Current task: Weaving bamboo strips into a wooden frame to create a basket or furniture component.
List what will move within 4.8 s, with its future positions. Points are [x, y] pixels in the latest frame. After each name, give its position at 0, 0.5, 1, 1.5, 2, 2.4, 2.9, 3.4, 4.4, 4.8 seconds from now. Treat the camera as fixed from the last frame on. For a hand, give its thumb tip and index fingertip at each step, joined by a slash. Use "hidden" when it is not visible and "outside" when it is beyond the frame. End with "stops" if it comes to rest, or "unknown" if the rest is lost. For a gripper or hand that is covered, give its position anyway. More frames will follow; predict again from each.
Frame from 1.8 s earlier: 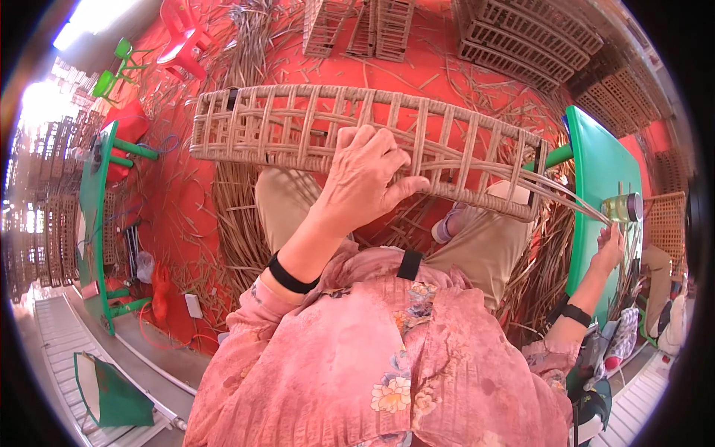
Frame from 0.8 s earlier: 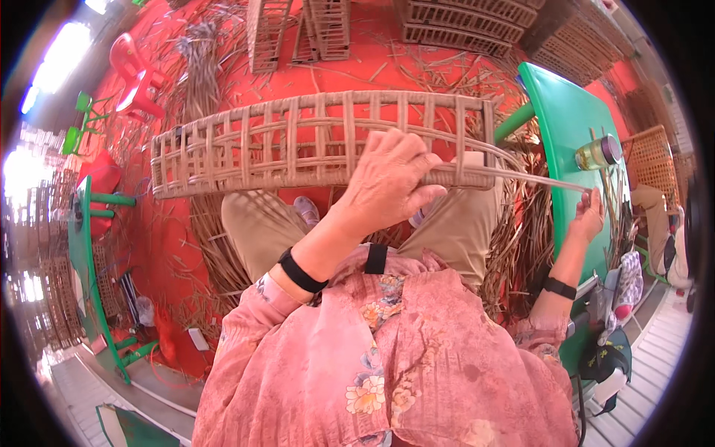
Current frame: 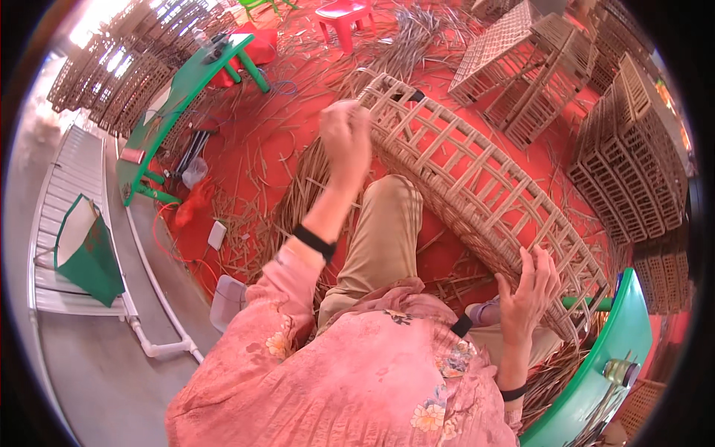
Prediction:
woven rectangular basket frame: [475, 196] [499, 201] [551, 236] [541, 239] [535, 238] [535, 237] [538, 237] [546, 242] stops
pair of tan weaving strips: hidden hidden hidden [480, 237] [451, 217] [452, 219] [487, 243] [505, 252] [508, 236] [535, 266]
left hand: [368, 117]/[360, 109] [365, 113]/[372, 118] [452, 179]/[443, 171] [456, 219]/[440, 181] [438, 222]/[446, 199] [439, 224]/[443, 205] [463, 244]/[476, 222] [487, 254]/[505, 239] [473, 219]/[499, 209] [514, 268]/[537, 254]
right hand: [513, 273]/[528, 250] [549, 265]/[553, 242] [589, 299]/[600, 283] [503, 244]/[517, 221] [456, 232]/[465, 211] [456, 230]/[464, 219] [498, 258]/[507, 236] [509, 262]/[514, 245] [519, 255]/[530, 238] [532, 277]/[547, 262]

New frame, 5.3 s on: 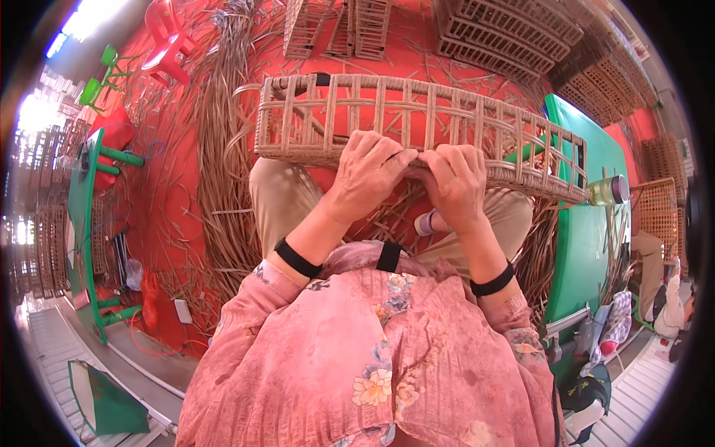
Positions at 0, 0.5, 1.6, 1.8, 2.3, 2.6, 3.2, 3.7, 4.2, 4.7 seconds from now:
woven rectangular basket frame: [422, 129] [423, 128] [409, 132] [390, 140] [395, 127] [396, 125] [402, 131] [403, 134] [402, 135] [386, 126]
pair of tan weaving strips: [418, 163] [466, 165] [423, 172] [402, 179] [450, 168] [469, 174] [467, 176] [511, 191] [513, 194] [489, 184]
left hand: [400, 169]/[414, 155] [444, 179]/[459, 154] [394, 178]/[416, 162] [372, 186]/[392, 171] [412, 173]/[423, 149] [451, 185]/[460, 164] [449, 182]/[458, 167] [489, 199]/[508, 181] [488, 198]/[513, 187] [468, 189]/[477, 173]
right hand: [422, 168]/[427, 158] [475, 177]/[478, 154] [436, 180]/[442, 175] [412, 185]/[418, 183] [478, 187]/[485, 168] [476, 185]/[485, 166] [472, 187]/[483, 176] [513, 199]/[523, 185] [514, 199]/[523, 190] [499, 192]/[504, 176]

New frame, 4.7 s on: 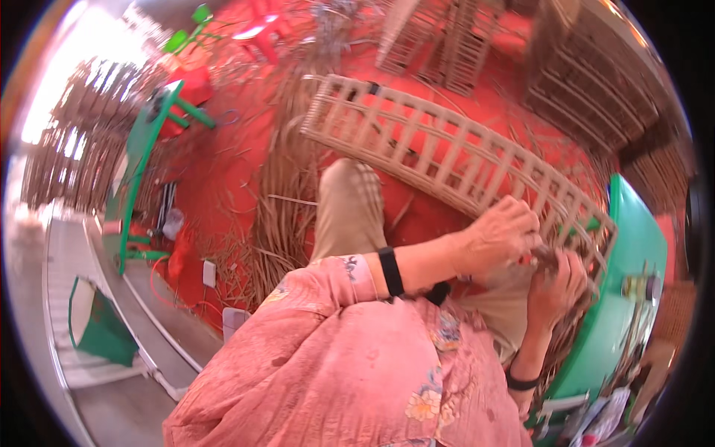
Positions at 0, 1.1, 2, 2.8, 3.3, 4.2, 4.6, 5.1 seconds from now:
woven rectangular basket frame: [464, 168] [487, 197] [481, 192] stops
pair of tan weaving strips: hidden [299, 171] [258, 197] [280, 180] [316, 218] [267, 237] [264, 232] [365, 168]
left hand: [522, 254]/[535, 242] [308, 168]/[327, 164] [354, 179]/[358, 168] [215, 192]/[228, 195] [250, 197]/[245, 185] [332, 203]/[326, 209] [334, 196]/[331, 199] [356, 186]/[349, 187]
right hand: [549, 264]/[558, 250] [591, 262]/[603, 244] [385, 175]/[406, 132] [512, 133]/[495, 128] [362, 193]/[364, 185] [384, 188]/[387, 183] [375, 188]/[382, 184] [375, 186]/[382, 190]

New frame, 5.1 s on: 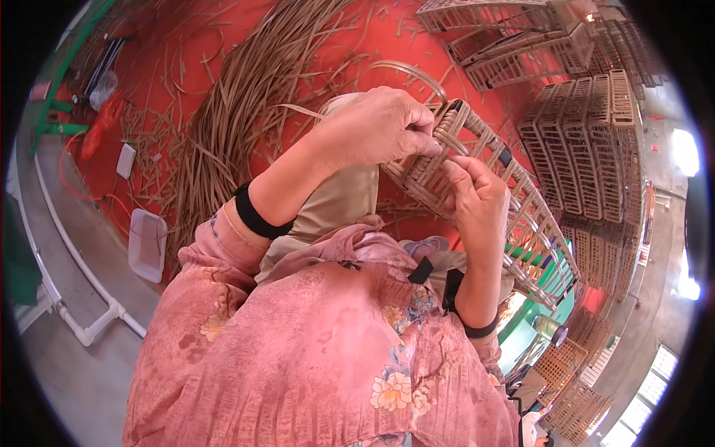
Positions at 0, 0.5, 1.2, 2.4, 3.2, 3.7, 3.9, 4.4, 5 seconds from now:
woven rectangular basket frame: [489, 199] [487, 204] [487, 204] [487, 204] [487, 204] [489, 218] [493, 220] [486, 219] [494, 217]
pair of tan weaving strips: [447, 139] [481, 194] [481, 204] [515, 237] [536, 261] [516, 249] [536, 261] [534, 257] [565, 289]
left hand: [432, 153]/[412, 143] [467, 192]/[475, 181] [472, 188]/[477, 175] [504, 232]/[512, 223] [527, 255]/[534, 246] [514, 242]/[518, 233] [524, 248]/[531, 240] [537, 255]/[539, 246] [554, 281]/[558, 274]
right hand: [450, 164]/[445, 168] [501, 211]/[491, 205] [493, 219]/[491, 223] [526, 251]/[519, 246] [546, 269]/[538, 266] [520, 255]/[513, 261] [548, 271]/[540, 272] [540, 268]/[528, 276] [572, 297]/[563, 295]

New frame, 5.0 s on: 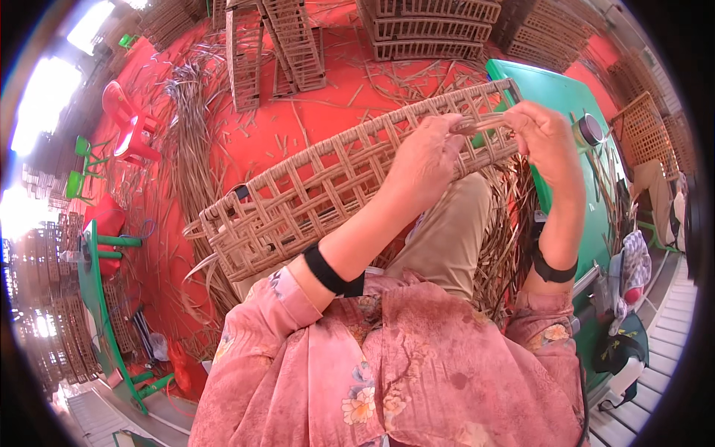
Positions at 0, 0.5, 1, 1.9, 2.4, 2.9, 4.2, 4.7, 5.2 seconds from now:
woven rectangular basket frame: [357, 179] [364, 169] [371, 167] [376, 156] [386, 149] [394, 152] [351, 170] [368, 176] [355, 153]
pair of tan weaving strips: [483, 122] [453, 144] [498, 127] [492, 126] [534, 110] [539, 104] [534, 141] [524, 108] [542, 122]
left hand: [453, 139]/[454, 126] [440, 143]/[435, 131] [473, 129]/[466, 123] [478, 124]/[468, 118] [500, 114]/[504, 111] [524, 107]/[519, 111] [513, 111]/[509, 108] [398, 248]/[395, 227] [300, 190]/[298, 175]
right hand: [500, 114]/[497, 125] [464, 136]/[469, 153] [526, 116]/[523, 122] [490, 128]/[498, 149] [562, 103]/[561, 108] [557, 96]/[551, 101] [520, 93]/[509, 92] [533, 101]/[533, 101] [539, 110]/[538, 113]

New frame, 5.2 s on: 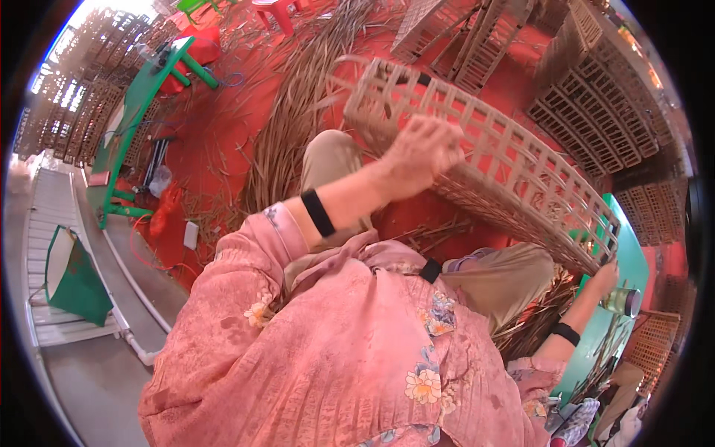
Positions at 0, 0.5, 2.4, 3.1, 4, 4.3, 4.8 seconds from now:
woven rectangular basket frame: [486, 168] [489, 160] [471, 216] [334, 191] [334, 191] [334, 191] [360, 195]
pair of tan weaving strips: [609, 264] [604, 297] hidden hidden hidden hidden hidden
pair of tan weaving strips: [349, 63] [349, 63] [290, 123] [288, 122] [218, 188] [270, 147] [271, 157]
left hand: [451, 160]/[461, 149] [431, 147]/[460, 131] [154, 110]/[156, 104] [287, 117]/[299, 123] [350, 150]/[350, 137] [331, 149]/[330, 149] [337, 169]/[330, 174]
right hand: [614, 254]/[611, 255] [618, 310]/[616, 314] [622, 202]/[637, 203] [504, 97]/[484, 82] [374, 138]/[375, 135] [405, 145]/[406, 142] [401, 170]/[405, 172]

